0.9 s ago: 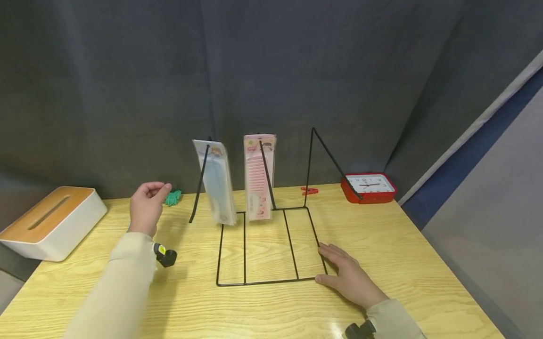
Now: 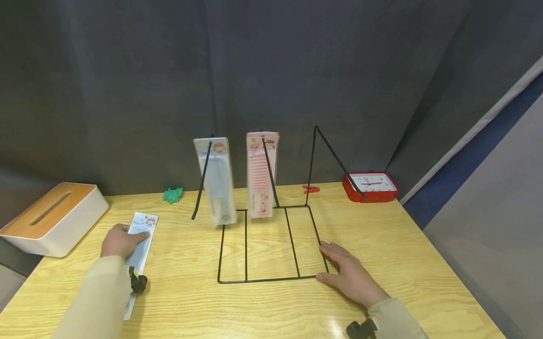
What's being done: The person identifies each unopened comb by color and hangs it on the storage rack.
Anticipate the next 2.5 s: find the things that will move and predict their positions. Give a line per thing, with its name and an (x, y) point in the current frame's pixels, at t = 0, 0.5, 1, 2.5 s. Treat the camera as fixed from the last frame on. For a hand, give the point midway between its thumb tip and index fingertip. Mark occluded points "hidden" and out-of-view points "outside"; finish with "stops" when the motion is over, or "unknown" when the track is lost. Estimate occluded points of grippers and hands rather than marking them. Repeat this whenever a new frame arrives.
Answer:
packaged blue comb: (135, 258) (144, 255) (166, 267) (211, 210)
left hand: (152, 231) (157, 211) (173, 225) (211, 172)

